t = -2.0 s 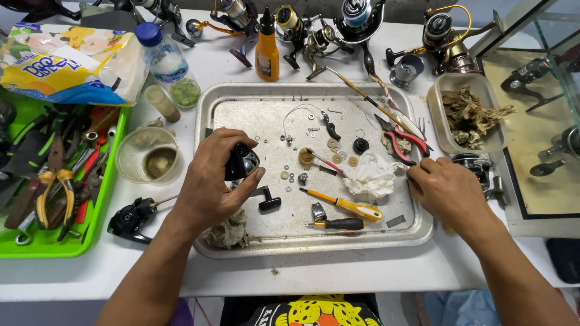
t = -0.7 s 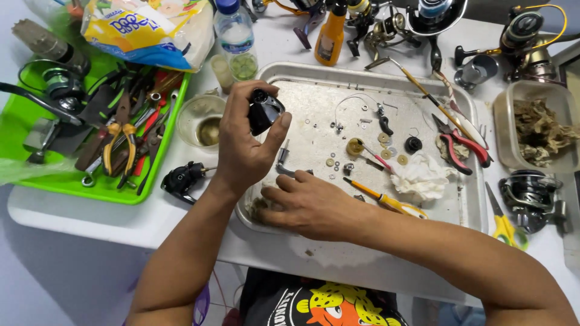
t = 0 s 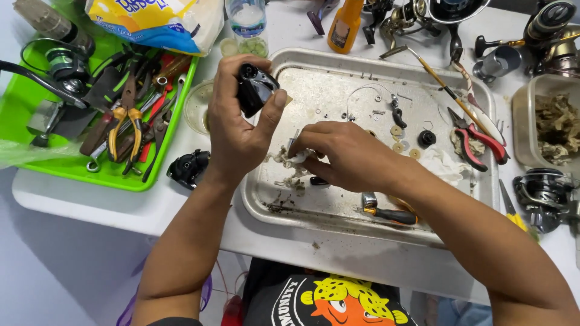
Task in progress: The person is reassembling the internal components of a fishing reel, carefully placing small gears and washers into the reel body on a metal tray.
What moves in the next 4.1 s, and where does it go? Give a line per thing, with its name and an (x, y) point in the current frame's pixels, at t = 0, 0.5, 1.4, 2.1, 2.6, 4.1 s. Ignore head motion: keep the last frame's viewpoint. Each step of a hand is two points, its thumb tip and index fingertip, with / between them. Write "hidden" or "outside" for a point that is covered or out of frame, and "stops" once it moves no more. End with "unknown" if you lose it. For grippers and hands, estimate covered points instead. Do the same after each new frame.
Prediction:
black fishing reel rotor: (256, 89) (252, 87) (317, 130) (325, 136) (317, 124) (317, 122)
dirty crumpled rag: (292, 163) (277, 181) (292, 204) stops
left hand: (279, 92)/(266, 65) (275, 89)/(262, 65) (338, 142)/(333, 114) (343, 149)/(340, 123) (334, 133)/(330, 110) (333, 130)/(328, 108)
right hand: (301, 164)/(292, 156) (284, 188)/(282, 179) (349, 195)/(345, 200) (352, 218)/(353, 209) (371, 178)/(370, 168) (357, 78)/(356, 76)

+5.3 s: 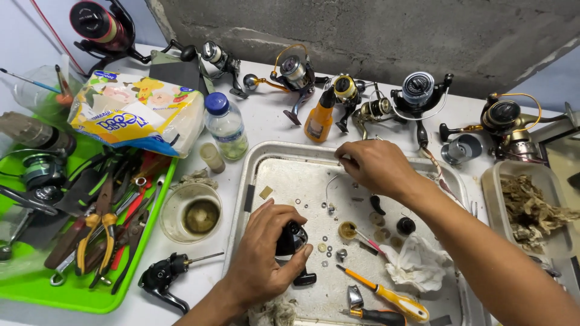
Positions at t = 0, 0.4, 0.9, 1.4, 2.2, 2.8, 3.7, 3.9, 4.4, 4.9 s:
black fishing reel rotor: (291, 239) (293, 240) (294, 239) (292, 239) (307, 275) (305, 265) (306, 267) (306, 267) (306, 268) (307, 272)
tiny metal screw: hidden hidden hidden hidden (485, 241) (458, 275) hidden hidden hidden hidden
left hand: (308, 248)/(303, 223) (313, 251)/(306, 226) (311, 252)/(306, 227) (311, 252)/(307, 226) (322, 294)/(325, 265) (321, 280)/(321, 255) (322, 283)/(322, 257) (322, 283)/(322, 257) (321, 284)/(322, 258) (324, 288)/(325, 262)
right hand: (343, 160)/(338, 158) (335, 177)/(337, 170) (327, 171)/(330, 167) (359, 164)/(357, 159) (493, 253)/(491, 240) (469, 288)/(467, 277) (456, 282)/(456, 271) (456, 281)/(459, 273) (465, 285)/(464, 272) (475, 294)/(474, 287)

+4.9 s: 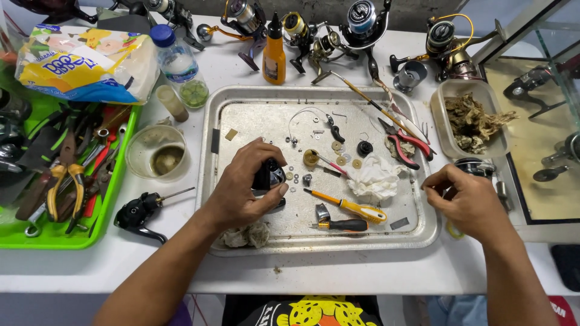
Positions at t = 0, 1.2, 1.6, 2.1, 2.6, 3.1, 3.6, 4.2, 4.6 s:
black fishing reel rotor: (268, 176) (283, 176) (282, 175) (281, 175) (281, 174) (296, 192) (304, 207) (309, 207) (313, 212)
tiny metal screw: hidden (380, 167) hidden hidden hidden (400, 178) (318, 204) (319, 211) (324, 218)
left hand: (285, 187)/(284, 166) (282, 176)/(297, 163) (286, 179)/(296, 164) (286, 182)/(296, 165) (287, 182)/(296, 167) (305, 204)/(313, 183) (316, 221)/(321, 195) (323, 221)/(320, 190) (324, 223)/(323, 196)
right hand: (428, 194)/(427, 189) (387, 174)/(384, 168) (423, 190)/(421, 181) (413, 186)/(416, 177) (420, 184)/(421, 176) (412, 188)/(405, 177) (323, 209)/(323, 201) (323, 209)/(329, 204) (325, 218)/(333, 210)

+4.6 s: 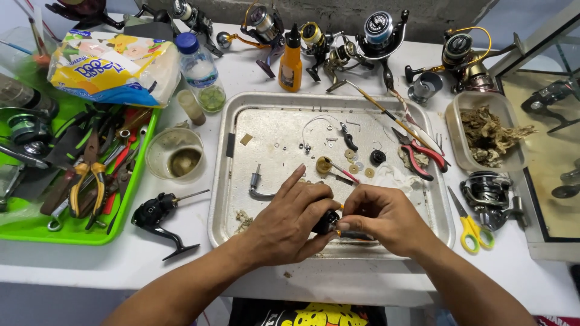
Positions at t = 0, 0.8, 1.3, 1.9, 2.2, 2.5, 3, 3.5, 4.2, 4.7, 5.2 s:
black fishing reel rotor: (326, 221) (323, 219) (300, 192) (275, 167) (279, 169) (299, 186) (309, 193) (320, 209) (310, 193) (311, 196) (313, 199)
yellow screwdriver: (360, 216) (360, 216) (360, 216) (351, 211) (357, 209) (365, 194) (367, 201) (363, 211) (355, 209) hidden hidden
left hand: (336, 232)/(336, 205) (335, 236)/(340, 206) (311, 204)/(312, 176) (288, 177)/(283, 149) (292, 179)/(289, 153) (313, 197)/(308, 169) (320, 207)/(318, 178) (332, 223)/(330, 192) (319, 205)/(316, 178) stops
right hand: (338, 226)/(346, 219) (341, 224)/(345, 218) (406, 146)/(403, 174) (355, 216)/(357, 204) (355, 218)/(358, 206) (371, 202)/(351, 180) (350, 209)/(340, 190) (340, 212)/(334, 208) (346, 212)/(331, 187) (345, 208)/(327, 192) (346, 213)/(328, 192)

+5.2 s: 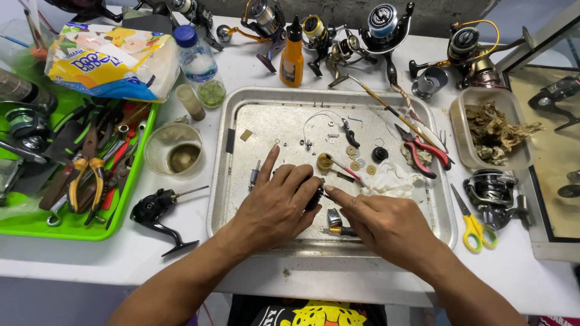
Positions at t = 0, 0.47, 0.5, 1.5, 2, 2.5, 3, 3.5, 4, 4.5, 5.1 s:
black fishing reel rotor: (314, 197) (314, 196) (314, 196) (293, 182) (292, 183) (292, 183) (291, 183) (292, 184) (293, 183) (294, 182) (299, 187)
left hand: (321, 205)/(319, 179) (320, 205)/(319, 180) (320, 205)/(319, 180) (303, 191)/(299, 162) (301, 193)/(297, 165) (301, 194)/(298, 165) (300, 193)/(297, 163) (300, 194)/(298, 165) (301, 193)/(299, 165) (301, 193)/(299, 164) (309, 199)/(304, 167)
right hand: (347, 211)/(328, 189) (345, 214)/(329, 195) (344, 214)/(329, 195) (359, 183)/(342, 174) (354, 173)/(344, 170) (347, 169)/(333, 163) (344, 166)/(335, 167) (342, 169)/(350, 172) (342, 165)/(351, 171) (347, 171)/(349, 168) (349, 197)/(328, 179)

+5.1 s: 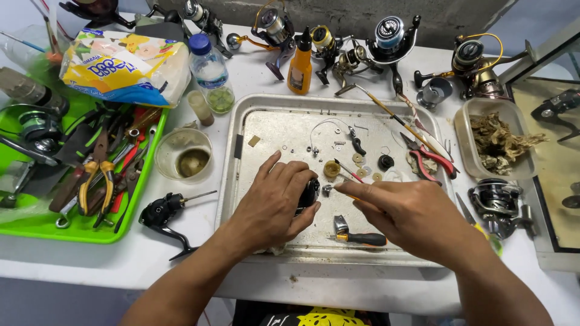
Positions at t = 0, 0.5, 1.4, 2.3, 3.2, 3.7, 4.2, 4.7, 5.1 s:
black fishing reel rotor: (308, 194) (311, 195) (315, 200) (314, 200) (311, 200) (314, 201) (311, 203) (310, 205) (301, 206)
yellow screwdriver: hidden hidden (365, 215) (358, 209) (380, 206) (378, 210) (384, 211) (390, 203) (388, 205)
left hand: (319, 205)/(314, 174) (322, 207)/(317, 176) (323, 210)/(322, 182) (321, 210)/(321, 183) (319, 208)/(317, 182) (318, 211)/(320, 188) (319, 213)/(318, 188) (320, 218)/(317, 191) (313, 221)/(310, 201)
right hand: (359, 204)/(338, 187) (353, 208)/(332, 194) (350, 215)/(358, 205) (348, 208)/(347, 204) (343, 202)/(344, 205) (339, 205)/(345, 217) (345, 206)/(338, 200) (343, 202)/(338, 199) (334, 200)/(334, 197)

